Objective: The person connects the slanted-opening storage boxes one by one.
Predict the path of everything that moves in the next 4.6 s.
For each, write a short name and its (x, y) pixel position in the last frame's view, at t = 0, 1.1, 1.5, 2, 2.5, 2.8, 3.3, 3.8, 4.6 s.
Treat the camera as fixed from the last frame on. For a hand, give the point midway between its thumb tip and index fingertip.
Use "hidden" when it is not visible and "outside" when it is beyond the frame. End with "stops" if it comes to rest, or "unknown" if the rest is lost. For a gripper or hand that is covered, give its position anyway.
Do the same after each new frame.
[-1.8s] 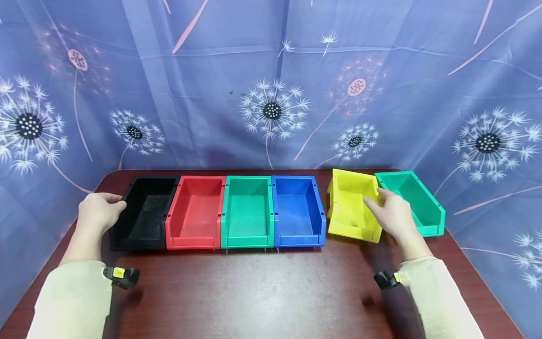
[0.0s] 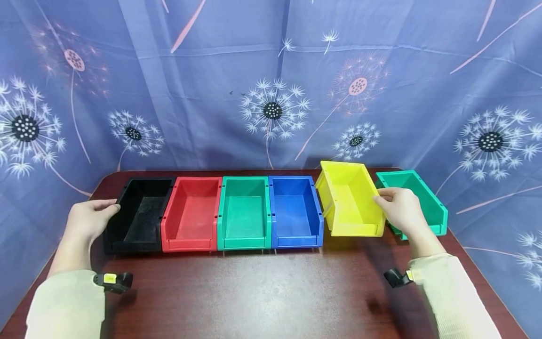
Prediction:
yellow storage bin: (351, 200) (350, 199) (348, 201) (348, 201) (348, 202) (348, 201) (347, 203) (345, 208) (342, 212)
right hand: (377, 194) (376, 191) (375, 192) (373, 193) (356, 186) (337, 186) (329, 186) (327, 190) (323, 196)

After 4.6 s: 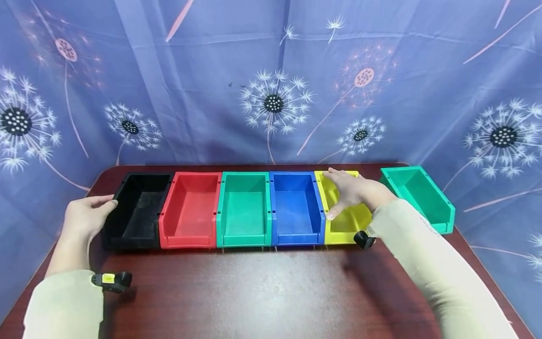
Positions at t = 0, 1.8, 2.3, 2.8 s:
green storage bin: (418, 199) (417, 202) (408, 194) (405, 197)
right hand: (326, 193) (443, 196) (437, 196) (432, 197)

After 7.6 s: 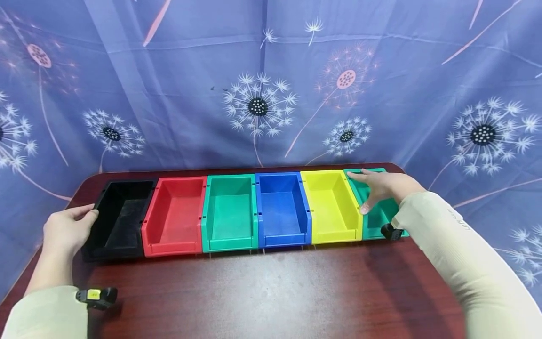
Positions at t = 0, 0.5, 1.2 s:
right hand: (356, 192) (357, 194) (368, 198)

